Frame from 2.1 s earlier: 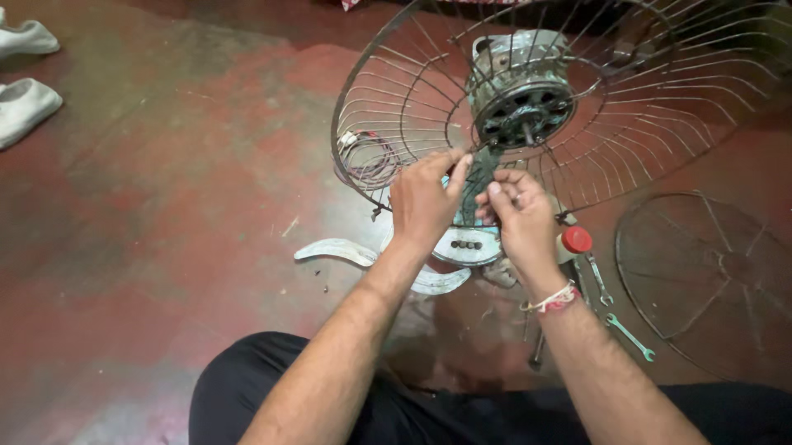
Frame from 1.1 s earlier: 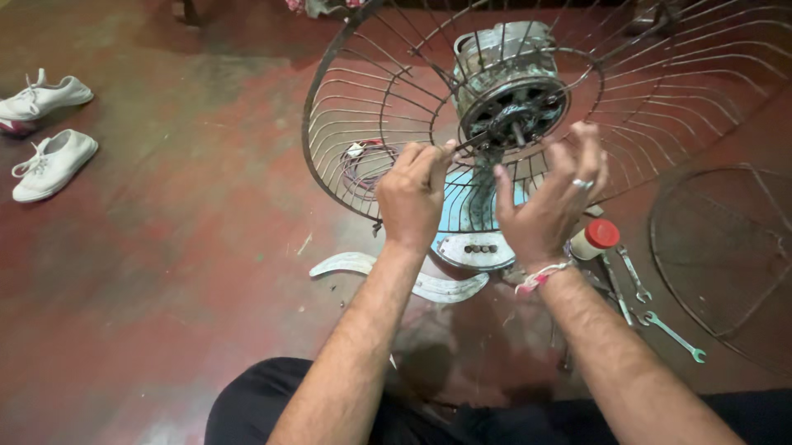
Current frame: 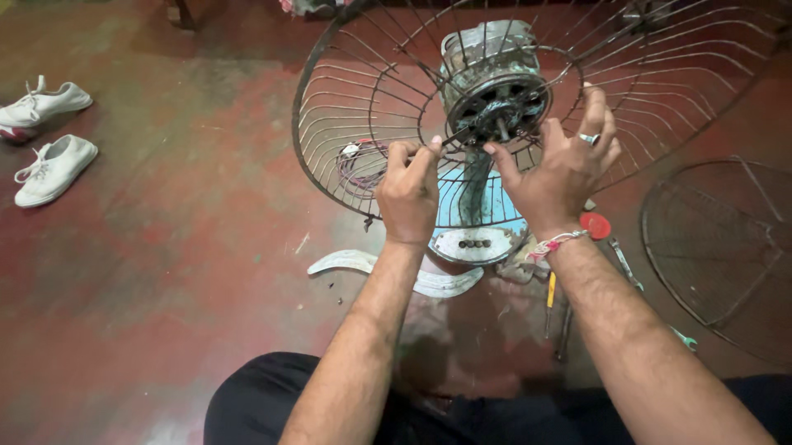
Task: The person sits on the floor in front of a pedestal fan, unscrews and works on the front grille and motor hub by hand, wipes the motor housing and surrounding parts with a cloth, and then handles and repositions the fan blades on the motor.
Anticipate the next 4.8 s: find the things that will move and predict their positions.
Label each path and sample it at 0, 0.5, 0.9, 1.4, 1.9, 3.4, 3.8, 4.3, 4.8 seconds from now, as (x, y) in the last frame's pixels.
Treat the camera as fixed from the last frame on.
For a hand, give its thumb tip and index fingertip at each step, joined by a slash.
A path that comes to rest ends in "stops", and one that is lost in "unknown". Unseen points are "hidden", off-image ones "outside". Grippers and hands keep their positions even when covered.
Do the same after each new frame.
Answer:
thin dark metal file: (453, 140) (454, 141) (450, 140) (451, 143) (453, 140) (451, 138) (442, 117) (445, 115) (449, 132)
left hand: (437, 151)/(438, 154) (439, 150)/(436, 155) (437, 147)/(432, 153) (440, 147)/(437, 151) (440, 145)/(433, 156) (441, 142)/(434, 149) (429, 130)/(428, 127) (425, 133)/(428, 129) (428, 137)/(429, 136)
right hand: (487, 146)/(542, 133) (487, 153)/(548, 74) (488, 151)/(552, 74) stops

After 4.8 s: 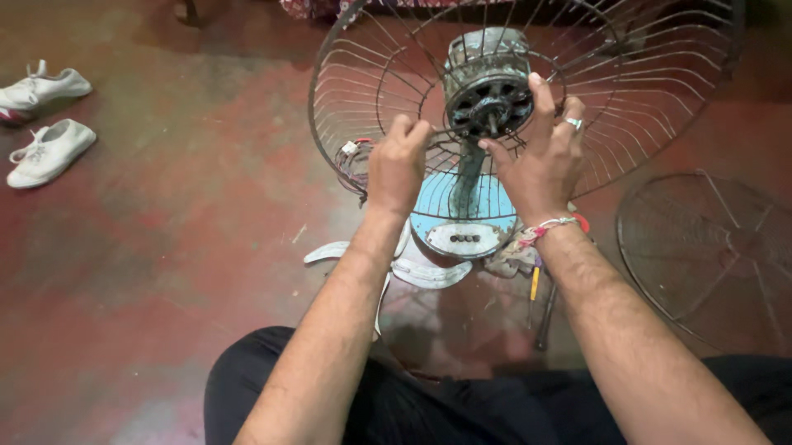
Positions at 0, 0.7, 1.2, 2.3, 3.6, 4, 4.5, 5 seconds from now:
thin dark metal file: (444, 131) (441, 132) (430, 121) (452, 159) (478, 322) stops
dirty grey cloth rag: (509, 258) (509, 258) (509, 258) (509, 258) (522, 240) (492, 239) (517, 174) (494, 141)
left hand: (424, 136)/(425, 135) (418, 138)/(422, 134) (415, 135)/(413, 129) (451, 160)/(444, 161) (471, 286)/(466, 275) (486, 256)/(468, 231) (459, 168)/(460, 143) (448, 114)/(463, 66)
right hand: (482, 148)/(540, 76) (479, 146)/(534, 75) (480, 146)/(533, 76) (478, 181)/(503, 154) (502, 269)/(509, 253) (500, 239)/(505, 226) (534, 146)/(546, 122) (508, 117)/(492, 102)

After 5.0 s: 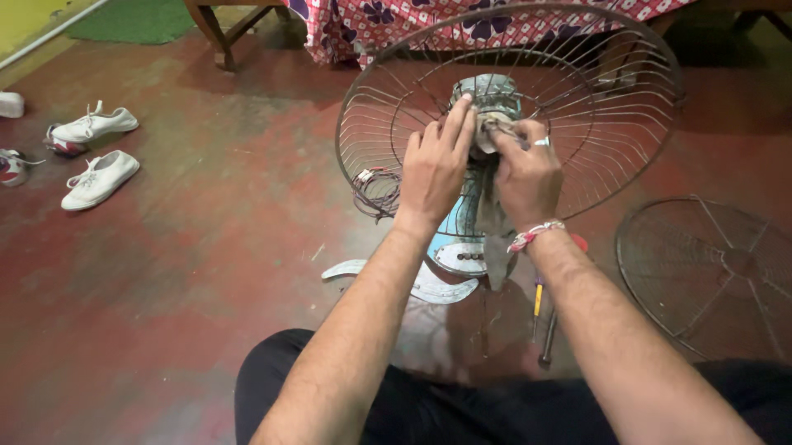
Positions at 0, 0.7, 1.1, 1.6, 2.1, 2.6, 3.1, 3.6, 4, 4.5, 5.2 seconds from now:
dirty grey cloth rag: (495, 167) (500, 163) (509, 203) (493, 169) (496, 155) (485, 215) (505, 194) (496, 180) (517, 207) (509, 238) (475, 239)
left hand: (455, 144)/(467, 103) (452, 137)/(479, 93) stops
right hand: (509, 146)/(494, 134) (516, 137)/(511, 114) (528, 174)/(533, 165) (496, 142)/(494, 137) (512, 141)/(519, 123) (476, 173)/(466, 157) (524, 130)/(517, 118) (501, 164)/(509, 162) (549, 149)/(564, 130) (464, 192)/(464, 191) (474, 192)/(463, 178)

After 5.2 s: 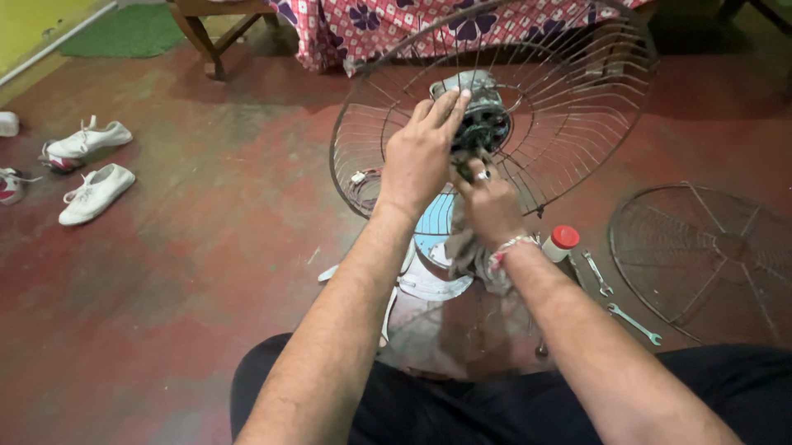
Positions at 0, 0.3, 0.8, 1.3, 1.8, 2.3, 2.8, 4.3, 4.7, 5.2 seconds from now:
dirty grey cloth rag: (468, 235) (495, 211) (488, 206) (494, 163) (484, 208) (498, 165) (493, 206) (529, 160) (494, 165) (482, 192)
left hand: (439, 149)/(464, 91) (439, 153)/(462, 93) (436, 153)/(462, 92) (436, 150)/(462, 92) (442, 143)/(461, 90) (444, 143)/(461, 90) (436, 166)/(449, 124) (429, 197)/(437, 162) stops
right hand: (465, 189)/(454, 175) (523, 161)/(522, 133) (507, 161)/(506, 145) (483, 127)/(470, 109) (516, 164)/(512, 147) (501, 152)/(496, 133) (516, 165)/(512, 154) (575, 126)/(582, 108) (506, 152)/(509, 138) (504, 171)/(509, 160)

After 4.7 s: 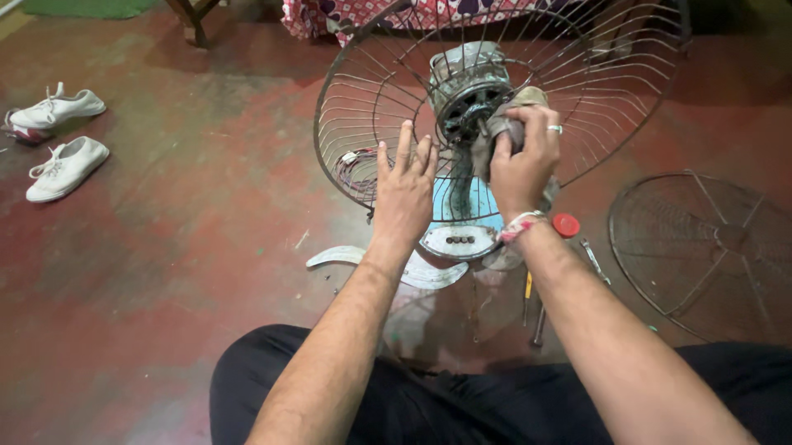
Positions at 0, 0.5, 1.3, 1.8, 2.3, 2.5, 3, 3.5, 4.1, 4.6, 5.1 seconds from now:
dirty grey cloth rag: (495, 148) (480, 176) (463, 185) (458, 167) (468, 202) (469, 209) (470, 222) (466, 225) (468, 227) (453, 201) (489, 229)
left hand: (425, 180)/(432, 143) (425, 177)/(433, 141) (425, 179)/(436, 140) (429, 183)/(438, 147) (425, 185)/(434, 141) (440, 190)/(434, 146) (437, 179)/(446, 138) (448, 169)/(433, 138) (451, 154)/(451, 139) (419, 194)/(422, 182) (426, 256)/(418, 251)
right hand: (507, 135)/(512, 119) (504, 154)/(510, 142) (481, 161)/(492, 151) (464, 162)/(455, 143) (488, 186)/(487, 168) (492, 188)/(492, 170) (491, 199)/(489, 180) (488, 203)/(486, 182) (487, 210)/(487, 188) (477, 170)/(460, 157) (530, 233)/(527, 212)

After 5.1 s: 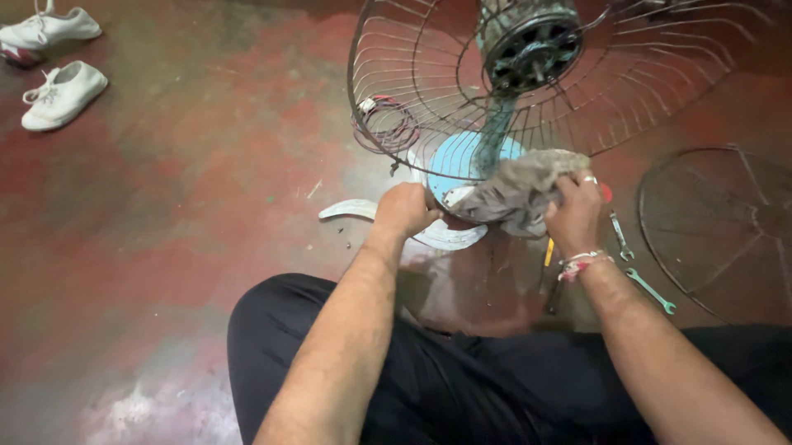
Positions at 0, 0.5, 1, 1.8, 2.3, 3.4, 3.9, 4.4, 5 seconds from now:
dirty grey cloth rag: (520, 192) (525, 219) (526, 231) stops
white metal fan blade assembly: (406, 220) (405, 223) (408, 225) (386, 201) (416, 194) (479, 180) (477, 174) (484, 172) (484, 169)
left hand: (439, 216)/(431, 211) (400, 245)/(393, 240) (403, 244)/(395, 245) (372, 217)/(366, 211) (391, 203)/(390, 197) (462, 183)/(461, 177) (459, 183)/(458, 171) (468, 176)/(467, 168) (471, 178)/(466, 172)
right hand: (551, 200)/(552, 178) (490, 230)/(487, 219) (432, 242)/(424, 224) (401, 233)/(399, 200) (450, 204)/(444, 195) (532, 194)/(558, 166) (564, 186)/(602, 164) (667, 137)/(640, 136) (537, 96)/(511, 113)

